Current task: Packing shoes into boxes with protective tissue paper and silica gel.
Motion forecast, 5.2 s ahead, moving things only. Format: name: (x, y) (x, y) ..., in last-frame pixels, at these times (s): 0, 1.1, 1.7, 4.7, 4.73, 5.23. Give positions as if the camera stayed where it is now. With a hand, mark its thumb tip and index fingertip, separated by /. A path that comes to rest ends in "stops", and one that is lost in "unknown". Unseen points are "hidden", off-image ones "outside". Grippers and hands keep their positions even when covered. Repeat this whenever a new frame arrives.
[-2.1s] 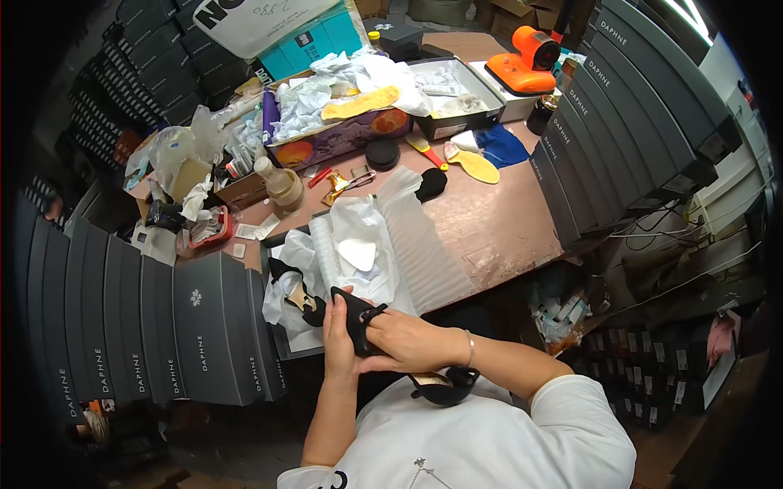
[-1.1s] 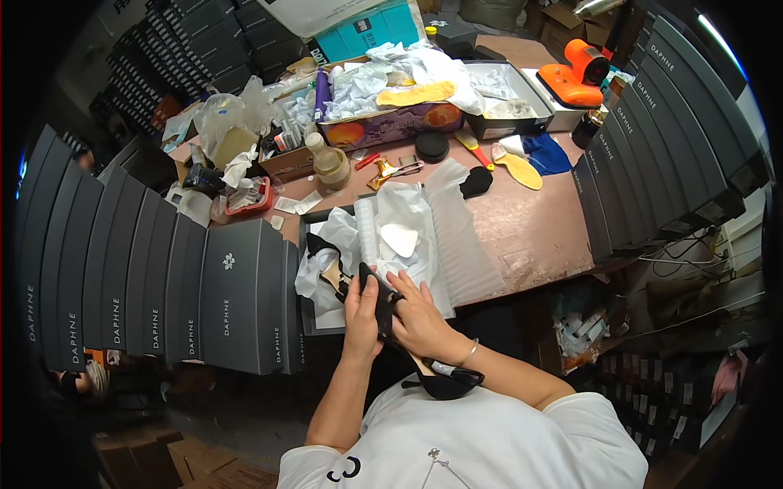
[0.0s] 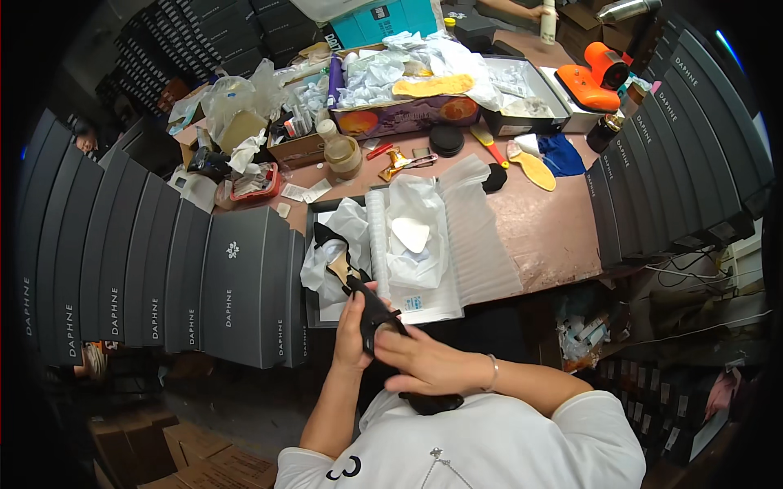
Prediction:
black pointed high-heel shoe: (387, 335) (407, 311) (395, 307) (449, 268) (448, 271) (444, 281)
black pointed high-heel shoe: (338, 259) (338, 259) (338, 259) (381, 293) (377, 300) (381, 304)
white toe insert: (411, 233) hidden (387, 298) (449, 246) (452, 249) (447, 261)
left hand: (355, 292)/(375, 284) (400, 310)/(400, 292) (365, 298)/(399, 288) (358, 330)/(359, 301) (365, 334)/(366, 303) (369, 334)/(369, 301)
right hand: (390, 383)/(384, 354) (410, 313)/(400, 302) (410, 298)/(402, 287) (473, 281)/(463, 260) (462, 286)/(450, 266) (461, 293)/(445, 273)

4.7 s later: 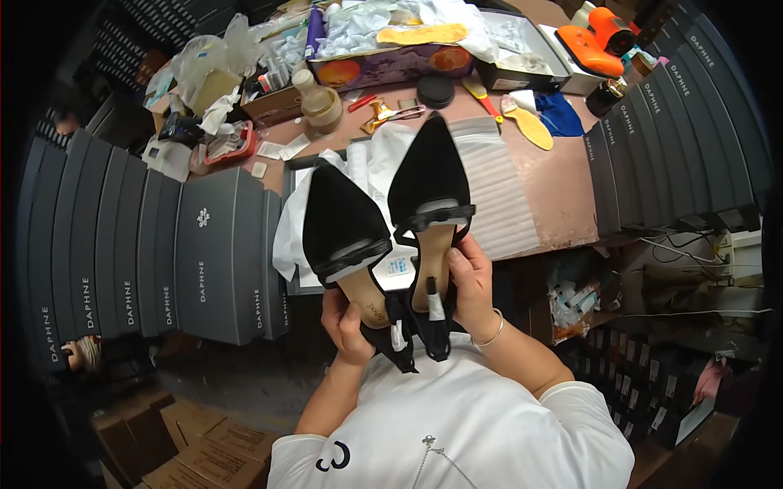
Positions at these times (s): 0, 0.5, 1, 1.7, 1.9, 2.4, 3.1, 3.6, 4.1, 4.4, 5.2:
black pointed high-heel shoe: (433, 232) (428, 243) (412, 230) (403, 236) (411, 242) (420, 234) (392, 207) (374, 211) (370, 278) (357, 291) (358, 303)
black pointed high-heel shoe: (355, 267) (359, 271) (342, 261) (359, 277) (363, 277) (311, 233) (299, 221) stops
white toe insert: (437, 208) (433, 221) (404, 187) hidden hidden hidden hidden hidden hidden hidden hidden
black oval sponge: (490, 128) (490, 128) (490, 128) (490, 128) (490, 128) (490, 128) (459, 137) (427, 64) (378, 221) (384, 207) (374, 230)
left hand: (342, 306)/(342, 271) (347, 306)/(347, 268) (344, 304)/(336, 274) (338, 272)/(364, 256) (343, 264)/(370, 256) (306, 225)/(297, 235) (410, 228)/(403, 211) (399, 232)/(386, 216) (393, 289)/(384, 267) (376, 316)/(367, 298) (375, 321)/(368, 306)
right hand: (449, 250)/(435, 227) (448, 257)/(430, 235) (444, 247)/(442, 185) (414, 249)/(411, 259) (422, 238)/(415, 252) (428, 213)/(411, 224) (477, 142)/(467, 128) (445, 73)/(427, 50) (413, 256)/(374, 239) (407, 240)/(371, 223) (408, 253)/(373, 228)

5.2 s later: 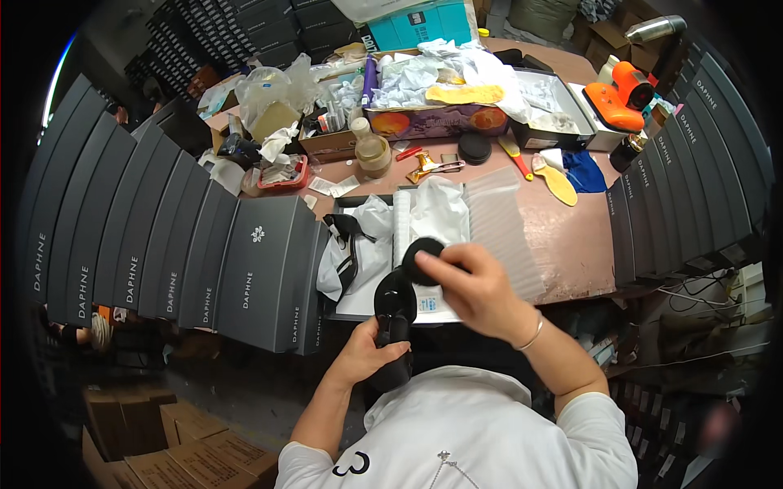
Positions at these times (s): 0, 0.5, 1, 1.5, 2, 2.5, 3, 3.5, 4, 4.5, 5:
black pointed high-heel shoe: (394, 328) (394, 340) (398, 346) (397, 350) (390, 306) (440, 322) (500, 247) (529, 253) (526, 268) (467, 292) (492, 269)
black oval sponge: (423, 260) (403, 320) (415, 307) (399, 311) (493, 176) (559, 205) stops
white translucent shoe bag: (439, 214) (439, 214) (439, 214) (439, 214) (439, 214) (439, 214) (439, 214) (447, 190) (432, 155) (452, 227) (499, 275)
left hand: (407, 345)/(402, 332) (407, 347)/(407, 325) (413, 361)/(409, 335) (415, 363)/(412, 334) (410, 342)/(397, 330) (417, 329)/(418, 320) (483, 266)/(504, 254) (411, 131)/(415, 140) (414, 193)/(421, 179) (402, 306)/(421, 275) (482, 387)/(496, 373)
right hand: (447, 285)/(423, 259) (413, 347)/(398, 324) (434, 335)/(415, 307) (410, 337)/(393, 312) (504, 195)/(493, 171) (468, 347)/(428, 289) (508, 272)/(498, 244) (569, 294)/(536, 241) (563, 322)/(530, 249) (460, 297)/(453, 263) (475, 275)/(477, 230)

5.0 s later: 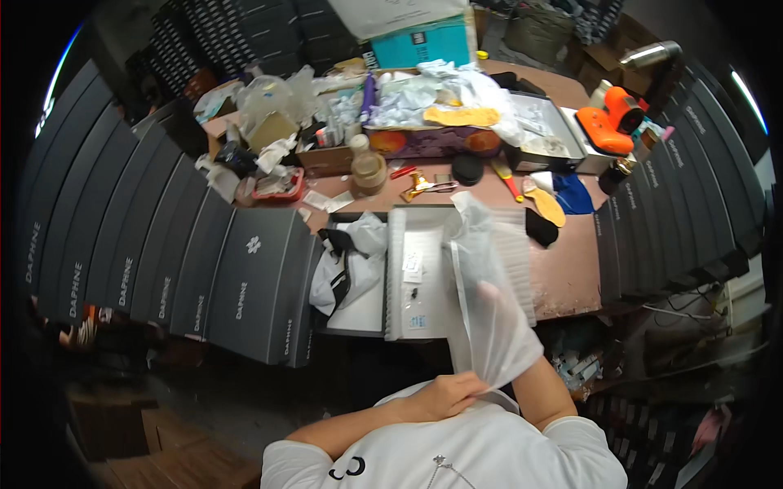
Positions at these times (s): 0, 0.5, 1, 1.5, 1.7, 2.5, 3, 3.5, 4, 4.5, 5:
black pointed high-heel shoe: (336, 265) (341, 256) (434, 333) (509, 290) (511, 275) (511, 305) (501, 290) (502, 299) (498, 268) hidden hidden
white translucent shoe bag: (489, 293) (510, 277) (528, 241) stops
white translucent shoe bag: (355, 259) (355, 259) (355, 259) (371, 207) (412, 188) (437, 220) (456, 229) (464, 240) (501, 281) (456, 274) (504, 303)
left hand: (473, 400)/(487, 387) (351, 290)/(339, 274) (382, 317)/(388, 284) (354, 173)/(363, 172) (381, 190)/(362, 188) (390, 259)/(397, 235) (388, 265)/(394, 252) (465, 272)/(475, 255) (508, 380)/(536, 363) (419, 289)/(428, 276) (482, 368)/(477, 336)
right hand: (468, 292)/(469, 250) (507, 322)/(514, 296) (475, 351)/(450, 335) (568, 334)/(538, 322) (584, 330)/(547, 318) (546, 343)/(523, 328) (549, 301)/(517, 295) (548, 311)/(525, 304) (490, 286)/(484, 262) (450, 295)/(461, 262) (535, 307)/(523, 279)

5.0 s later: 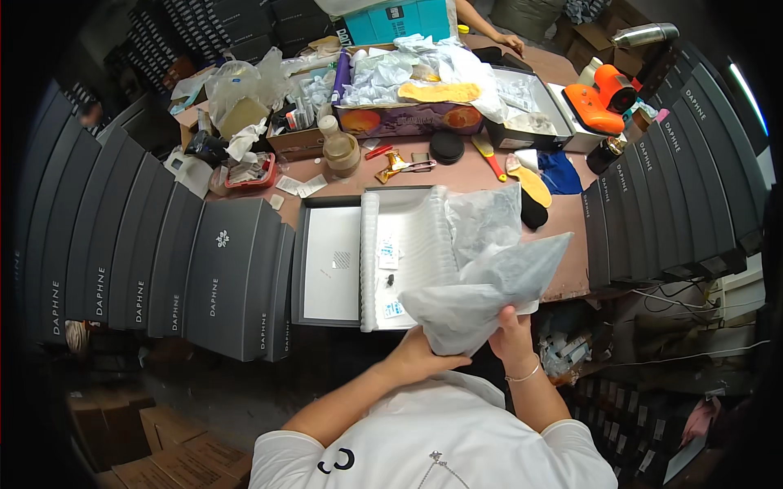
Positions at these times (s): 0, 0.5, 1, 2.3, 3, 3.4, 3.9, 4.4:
white translucent shoe bag: (485, 220) (485, 220) (485, 220) (485, 220) (509, 240) (423, 268) (407, 249) (409, 252)
white translucent shoe bag: (483, 291) (405, 262) (403, 291) (403, 291) hidden hidden hidden hidden
white ribbed foam sheet: (428, 244) (428, 244) (428, 244) (450, 284) (428, 268) (485, 247) (485, 247) (466, 235)
small clear packet of heel tips: (390, 280) (369, 199) (396, 247) hidden hidden hidden hidden hidden
left hand: (461, 360)/(457, 325) (367, 207)/(366, 204) (392, 263)/(390, 262) (428, 282)/(421, 247) (423, 249)/(414, 225) (414, 285)/(417, 266) (384, 249)/(365, 233) (414, 276)/(402, 251)
right hand: (516, 299)/(503, 266) (401, 267)/(404, 248) (402, 247)/(399, 233) (530, 317)/(544, 283) (529, 187)/(516, 164) (366, 388)/(348, 382) (413, 281)/(415, 255) (491, 298)/(488, 294)

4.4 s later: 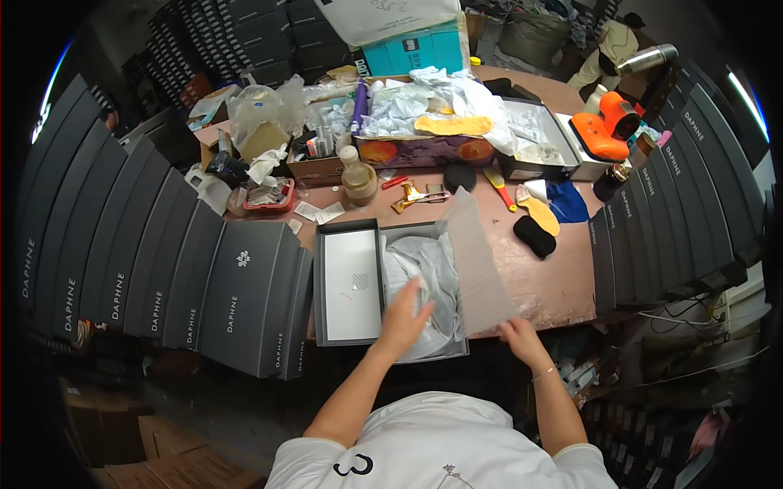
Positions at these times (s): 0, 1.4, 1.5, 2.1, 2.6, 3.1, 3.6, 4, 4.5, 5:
gray shoebox base: (423, 291) (409, 297) (409, 296) (764, 192) (739, 130) stops
gray DAPHNE shoebox lid: (349, 282) (410, 287) (413, 287) hidden (745, 118) stops
gray DAPHNE shoebox lid: (245, 295) (245, 295) (245, 295) (245, 295) (245, 295) (280, 286) (441, 284) (274, 257) (272, 279) (272, 279)
gray shoebox base: hidden hidden hidden hidden hidden (295, 297) (444, 292) (436, 291) stops
white ribbed foam sheet: hidden hidden hidden hidden hidden hidden hidden (429, 276) (428, 263) (371, 274)
left hand: (427, 302)/(416, 278) (375, 307)/(378, 303) (375, 308)/(379, 304) unknown
right hand: (500, 323)/(497, 320) (435, 285)/(436, 291) (437, 287)/(437, 287) unknown

